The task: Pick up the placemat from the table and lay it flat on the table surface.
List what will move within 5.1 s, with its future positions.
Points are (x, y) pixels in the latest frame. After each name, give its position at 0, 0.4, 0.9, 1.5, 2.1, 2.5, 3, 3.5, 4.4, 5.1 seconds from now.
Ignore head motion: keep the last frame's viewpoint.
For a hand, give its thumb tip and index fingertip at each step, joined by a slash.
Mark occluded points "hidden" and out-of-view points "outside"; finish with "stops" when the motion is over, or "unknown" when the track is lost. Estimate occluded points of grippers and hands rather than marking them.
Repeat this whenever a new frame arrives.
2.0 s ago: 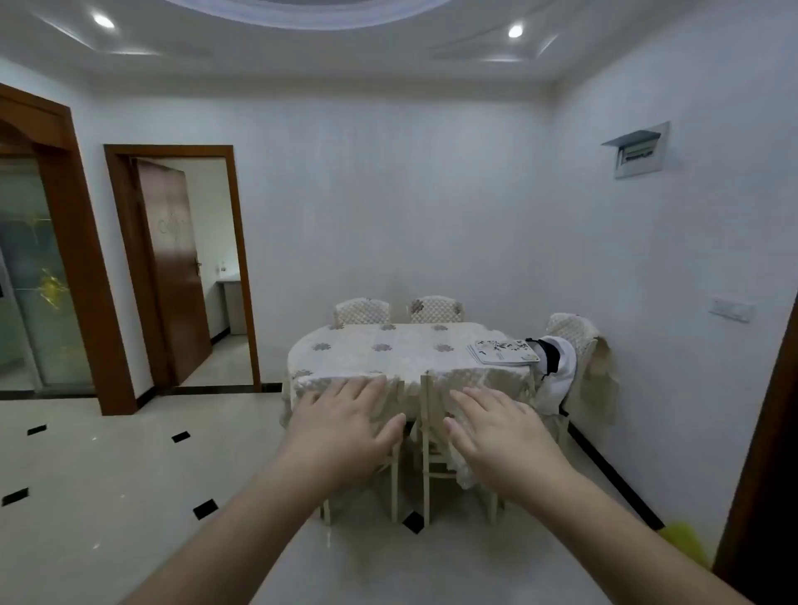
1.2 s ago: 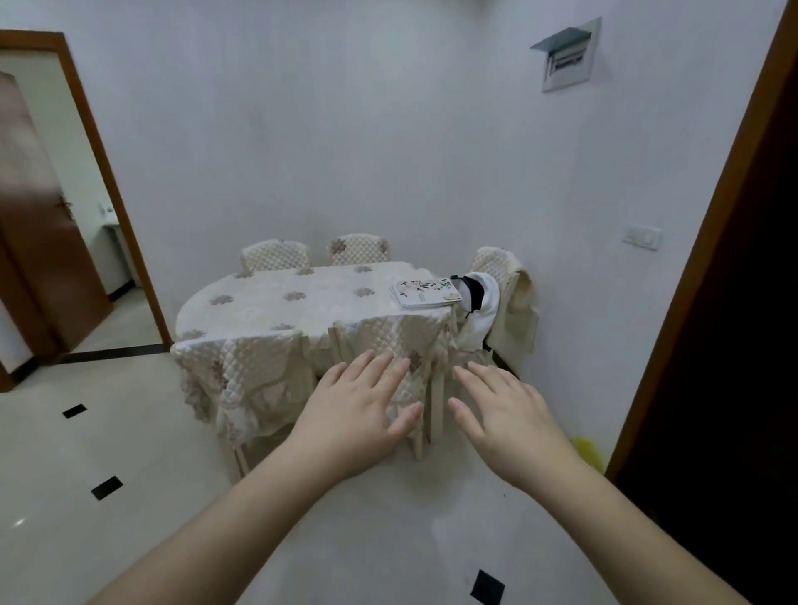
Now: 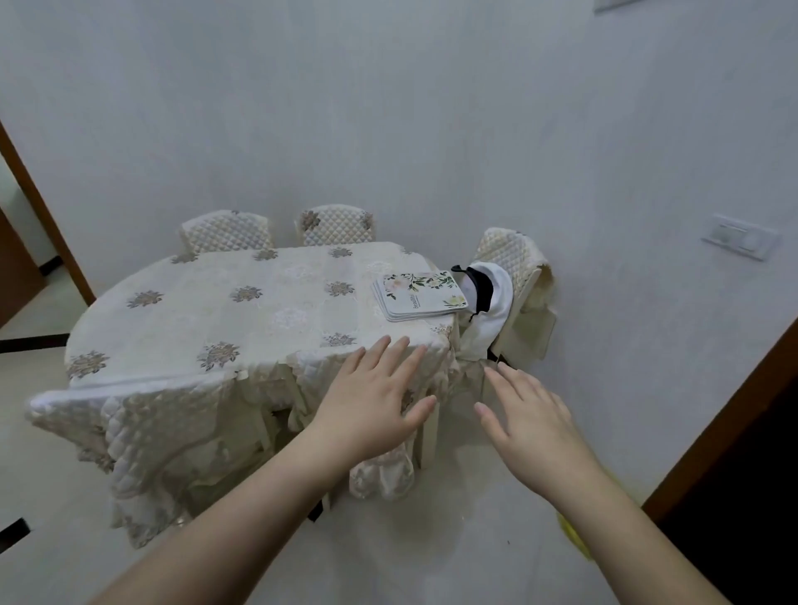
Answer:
white floral placemat with 'Beautiful' text: (423, 292) (423, 292) (423, 292) (423, 292) (423, 292) (423, 292) (425, 292) (425, 294) (371, 311) (346, 318)
left hand: (431, 392)/(422, 335) (459, 316)/(446, 286) (452, 285)/(441, 268) (427, 277)/(421, 263) (416, 295)/(408, 285) (407, 300)/(396, 290) (393, 290)/(380, 291) (396, 288)/(394, 288) (329, 301)/(329, 301) (305, 310)/(306, 309)
right hand: (479, 400)/(486, 360) (486, 324)/(489, 303) (472, 292)/(473, 275) (446, 278)/(448, 266) (442, 285)/(445, 276) (448, 294)/(452, 281) (451, 291)/(454, 279) (458, 286)/(455, 284) (412, 303)/(410, 297) (387, 308)/(384, 302)

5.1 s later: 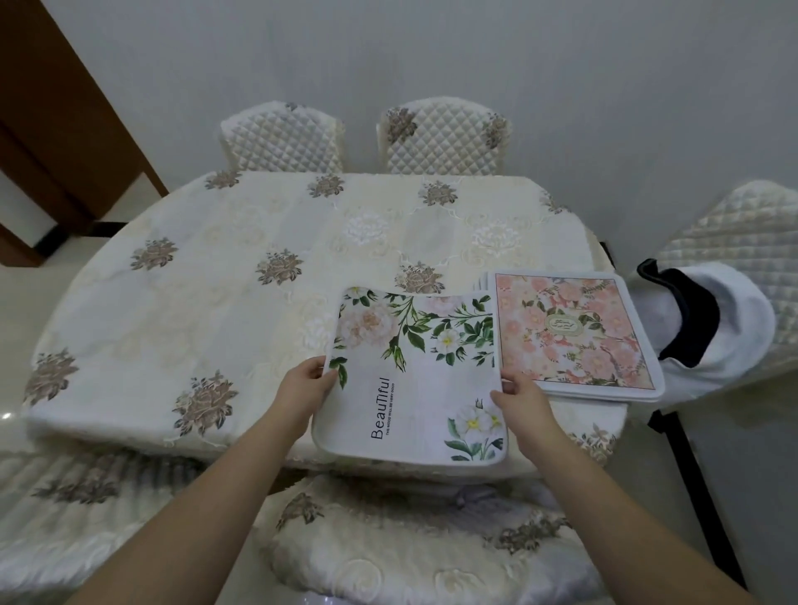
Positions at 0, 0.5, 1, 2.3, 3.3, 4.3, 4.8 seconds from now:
white floral placemat with 'Beautiful' text: (413, 373) (404, 361) stops
left hand: (334, 372)/(339, 365) (338, 358)/(340, 354) (337, 360)/(336, 355) (372, 318)/(369, 296) (383, 354)/(382, 329) (486, 327)/(478, 296) (510, 354)/(501, 327)
right hand: (493, 395)/(489, 375) (476, 385)/(477, 369) (472, 380)/(476, 364) (420, 319)/(431, 298) (399, 358)/(408, 336) (537, 343)/(557, 321) (610, 358)/(634, 339)

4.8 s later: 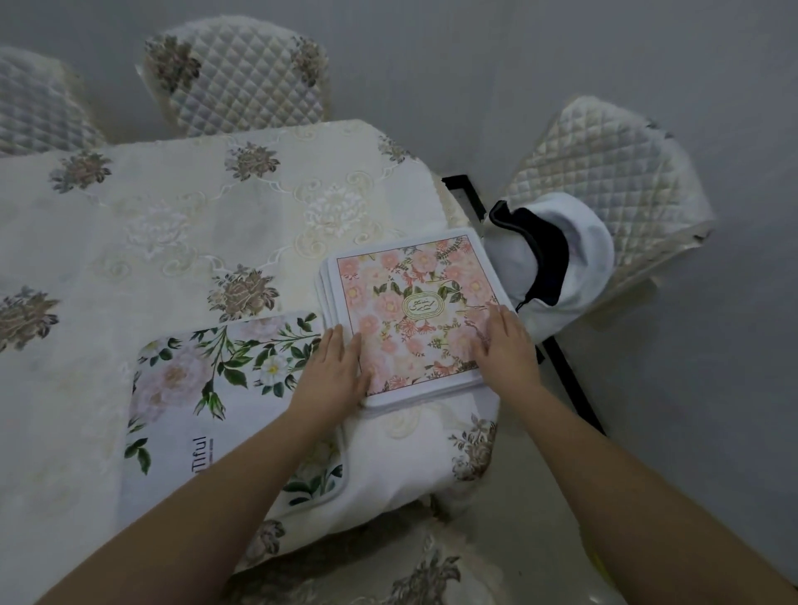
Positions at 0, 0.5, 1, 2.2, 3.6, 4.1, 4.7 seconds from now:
pink floral placemat: (423, 308) (424, 307) (417, 304) outside outside outside outside
left hand: (368, 363)/(353, 329) (368, 357)/(349, 319) (339, 344)/(337, 323) outside outside outside outside
right hand: (476, 336)/(496, 306) (482, 335)/(511, 307) (504, 323)/(507, 310) outside outside outside outside

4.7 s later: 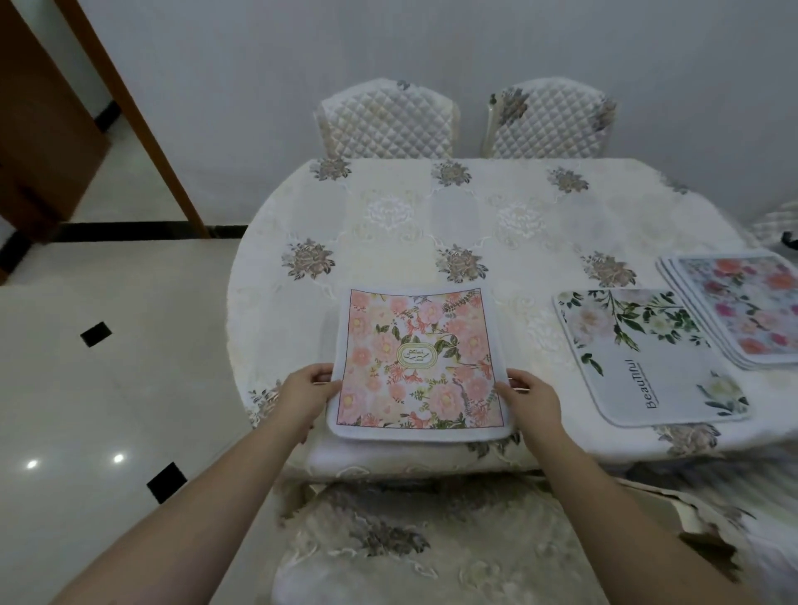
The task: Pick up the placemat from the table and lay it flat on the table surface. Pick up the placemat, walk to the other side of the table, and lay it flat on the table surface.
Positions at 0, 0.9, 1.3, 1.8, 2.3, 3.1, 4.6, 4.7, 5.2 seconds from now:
left hand: (338, 382)/(340, 370) (344, 383)/(338, 363) (345, 386)/(337, 368) (373, 370)/(366, 348) (398, 339)/(393, 318) (391, 349)/(384, 324) (431, 437)/(431, 388) (466, 464)/(460, 406) outside
right hand: (496, 382)/(503, 373) (492, 376)/(494, 370) (494, 378)/(495, 373) (476, 353)/(478, 340) (409, 328)/(413, 307) (443, 329)/(452, 309) (490, 456)/(510, 420) (522, 487)/(540, 446) outside

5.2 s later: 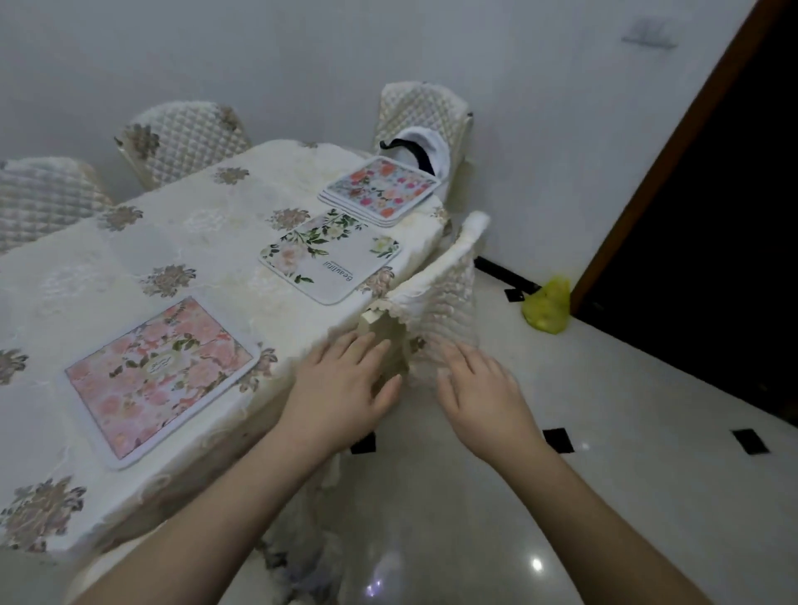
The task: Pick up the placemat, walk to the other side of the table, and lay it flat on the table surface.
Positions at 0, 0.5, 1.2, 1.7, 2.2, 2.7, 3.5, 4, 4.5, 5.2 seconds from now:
left hand: (399, 374)/(388, 337) (557, 338)/(544, 302) (599, 224)/(583, 209) (612, 176)/(599, 160) (537, 144)/(521, 137) (491, 123)/(475, 117) (431, 133)/(411, 125) (385, 183)/(366, 178) (374, 198)/(353, 199) (369, 184)/(364, 187)
right hand: (442, 374)/(444, 341) (593, 357)/(597, 328) (632, 241)/(638, 223) (639, 183)/(634, 171) (559, 142)/(551, 134) (503, 125)/(494, 119) (436, 141)/(422, 138) (404, 165)/(393, 158) (404, 176)/(400, 166) (412, 155)/(405, 155)

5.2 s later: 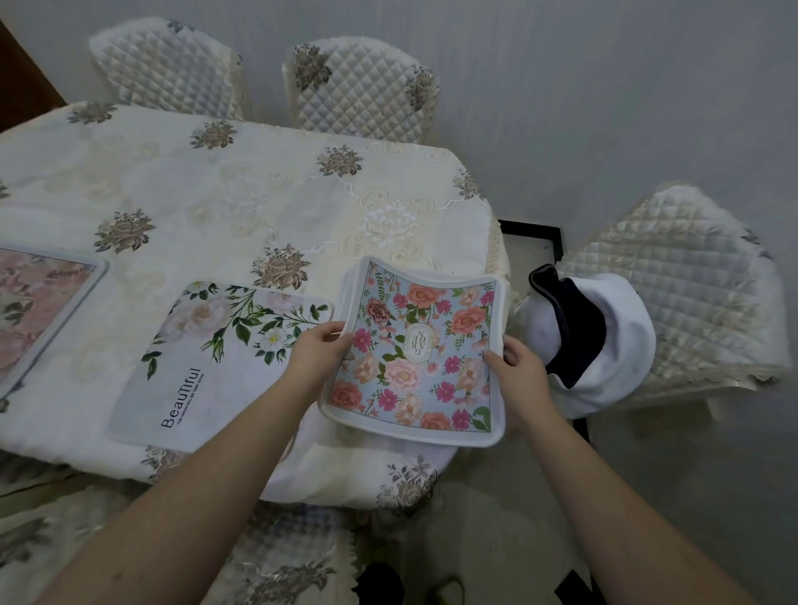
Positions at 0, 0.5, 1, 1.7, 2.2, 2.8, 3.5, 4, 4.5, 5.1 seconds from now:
blue floral placemat: (419, 347) (410, 392) (356, 561) outside hidden outside hidden outside outside outside
left hand: (352, 335)/(352, 328) (314, 394)/(318, 384) outside unknown
right hand: (488, 353)/(487, 340) (505, 407)/(504, 376) (500, 537)/(491, 493) outside outside outside outside outside outside outside

